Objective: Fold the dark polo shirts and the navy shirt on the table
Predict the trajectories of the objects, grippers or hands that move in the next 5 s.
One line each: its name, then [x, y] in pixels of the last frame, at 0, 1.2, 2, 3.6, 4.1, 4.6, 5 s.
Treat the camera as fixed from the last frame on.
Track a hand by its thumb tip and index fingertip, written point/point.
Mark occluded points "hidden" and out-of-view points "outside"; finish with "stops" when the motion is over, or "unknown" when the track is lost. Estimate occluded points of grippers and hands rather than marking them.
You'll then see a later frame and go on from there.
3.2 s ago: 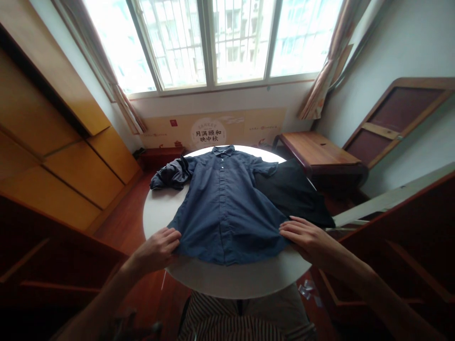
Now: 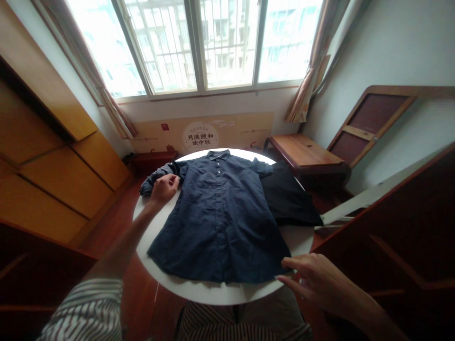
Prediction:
navy short-sleeved button-up shirt: [221, 207] [223, 210] [219, 212] [218, 212] [216, 213] [219, 216] [223, 217]
left hand: [179, 179]/[179, 181] [159, 168]/[153, 165] [163, 221]/[157, 229] [193, 170]/[192, 163] [165, 159]/[155, 153] [201, 161]/[200, 159] [212, 158]/[207, 158]
right hand: [279, 272]/[286, 275] [201, 289]/[179, 261] [194, 282]/[190, 274] unknown

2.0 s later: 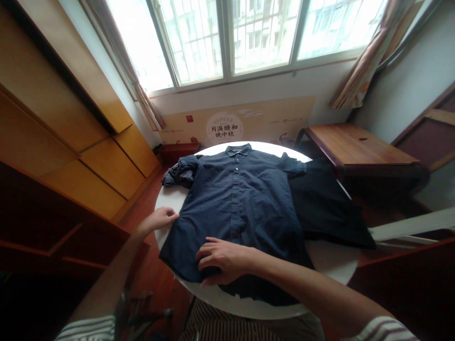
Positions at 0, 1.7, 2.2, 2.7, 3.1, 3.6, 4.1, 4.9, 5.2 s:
left hand: [180, 214]/[175, 220] [212, 164]/[212, 156] [185, 152]/[177, 146] [222, 155]/[221, 153] [233, 152]/[228, 151] [227, 160]/[228, 158] [211, 151]/[209, 149] [191, 261]/[201, 243] [174, 248]/[190, 244]

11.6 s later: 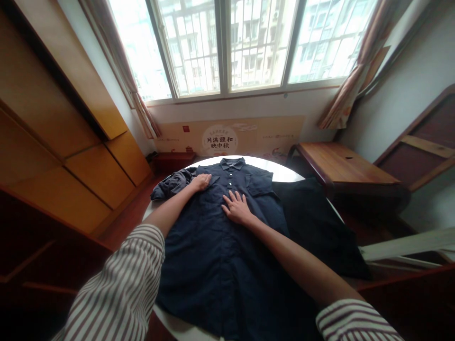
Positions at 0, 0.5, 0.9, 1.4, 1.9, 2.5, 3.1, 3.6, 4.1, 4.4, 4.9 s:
left hand: [209, 178]/[209, 178] [199, 171]/[198, 172] [199, 171]/[196, 170] [199, 172]/[198, 168] [198, 173]/[199, 168] [198, 173]/[199, 167] [166, 238]/[174, 235] [141, 278]/[157, 272] [155, 289]/[162, 277] [167, 289]/[180, 282] [143, 289]/[158, 286]
right hand: [222, 206]/[223, 196] [221, 206]/[223, 196] [222, 207]/[223, 197] [229, 194]/[230, 188] [262, 167]/[269, 170] [264, 175]/[269, 168] [257, 318]/[248, 313] [191, 330]/[192, 304] [200, 312]/[194, 302] [199, 311]/[197, 310] [201, 323]/[200, 321]

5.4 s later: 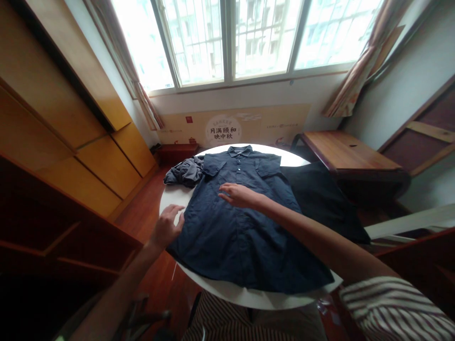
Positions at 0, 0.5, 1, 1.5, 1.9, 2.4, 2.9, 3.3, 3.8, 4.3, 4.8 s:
left hand: [182, 215]/[185, 213] [186, 208]/[181, 216] [248, 196]/[250, 192] [248, 199]/[250, 192] [259, 187]/[258, 178] [259, 213]/[263, 199] [243, 230]/[254, 221] [232, 241]/[238, 218] [201, 219]/[205, 208] [216, 195]/[221, 189] [213, 186]/[216, 178]
right hand: [218, 201]/[219, 197] [210, 208]/[209, 197] [202, 288]/[191, 272] [250, 215]/[247, 207] [244, 244]/[243, 220] [252, 309]/[239, 258] [256, 282]/[242, 256] [235, 190]/[233, 187] [214, 220]/[209, 206] [215, 268]/[198, 253] [215, 252]/[201, 245]

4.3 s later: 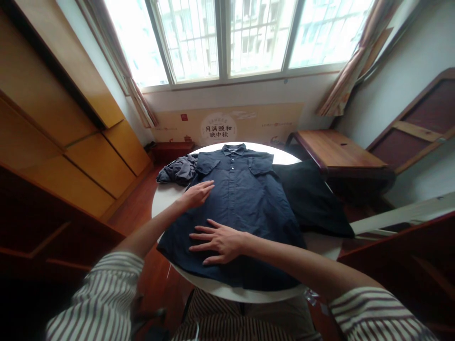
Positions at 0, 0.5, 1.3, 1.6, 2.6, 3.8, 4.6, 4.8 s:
left hand: [209, 192]/[214, 187] [207, 184]/[210, 176] [226, 184]/[231, 178] [226, 183]/[231, 177] [223, 180]/[226, 172] [168, 236]/[166, 227] [206, 153]/[202, 155] [207, 152]/[203, 153]
right hand: [206, 264]/[190, 250] [207, 249]/[192, 242] [216, 215]/[209, 212] [229, 184]/[228, 177] [228, 259]/[235, 229] [309, 263]/[302, 236] [265, 154]/[270, 156] [264, 153]/[269, 155]

